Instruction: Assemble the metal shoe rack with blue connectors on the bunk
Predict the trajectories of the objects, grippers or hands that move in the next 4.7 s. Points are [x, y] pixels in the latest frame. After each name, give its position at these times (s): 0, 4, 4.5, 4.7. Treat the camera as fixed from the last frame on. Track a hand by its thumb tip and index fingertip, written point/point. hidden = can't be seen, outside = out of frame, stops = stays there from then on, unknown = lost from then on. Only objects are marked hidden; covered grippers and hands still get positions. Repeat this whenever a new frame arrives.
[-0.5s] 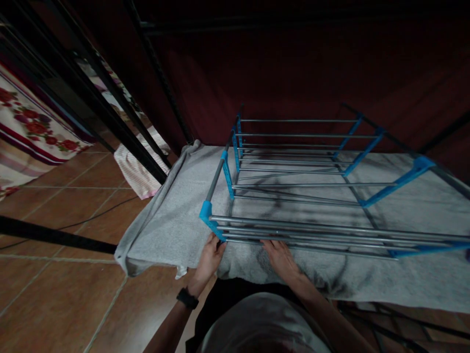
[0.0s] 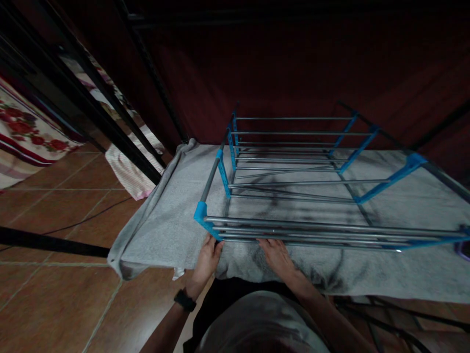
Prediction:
silver metal rod: hidden [279, 239] [305, 266] [313, 273]
silver metal rod: [301, 245] hidden hidden [287, 232]
left hand: [222, 241]/[224, 235] [248, 235]/[252, 238] unknown
right hand: [266, 248]/[256, 240] [352, 251]/[349, 239] [398, 291]/[376, 270] [409, 303]/[383, 279]

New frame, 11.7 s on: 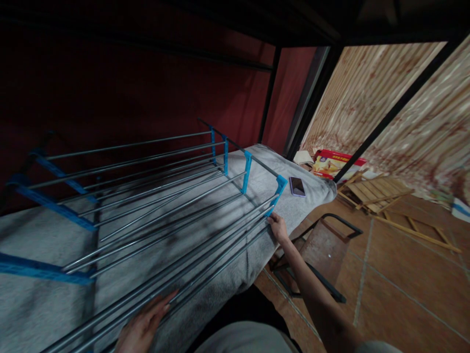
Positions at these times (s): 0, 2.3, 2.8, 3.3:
metal shoe rack with blue connectors: [173, 211] hidden [186, 212] [187, 212]
silver metal rod: [203, 270] [204, 273] [217, 264] [207, 274]
left hand: [168, 307]/[176, 295] [153, 335]/[169, 306] outside outside

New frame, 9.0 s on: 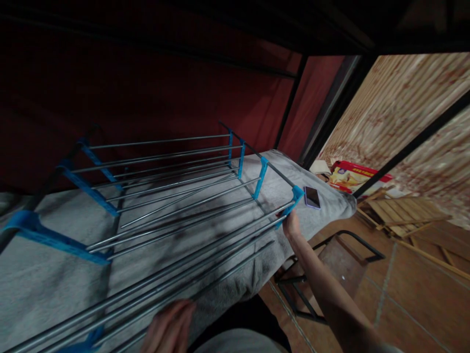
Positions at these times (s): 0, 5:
metal shoe rack with blue connectors: [185, 209] [201, 210]
silver metal rod: [192, 276] [214, 268]

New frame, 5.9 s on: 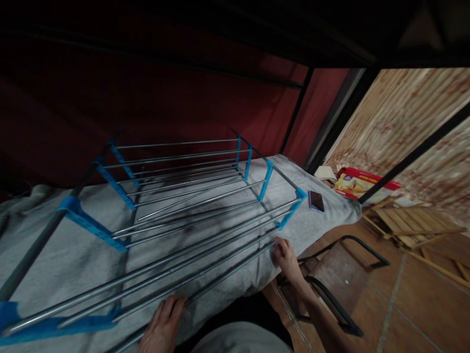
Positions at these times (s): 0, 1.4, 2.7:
silver metal rod: [217, 281] [220, 261] [220, 262]
left hand: [171, 317]/[186, 301] [193, 287]/[200, 276] [193, 287]/[200, 276]
right hand: [278, 249]/[273, 240] [285, 229]/[286, 217] [285, 229]/[287, 217]

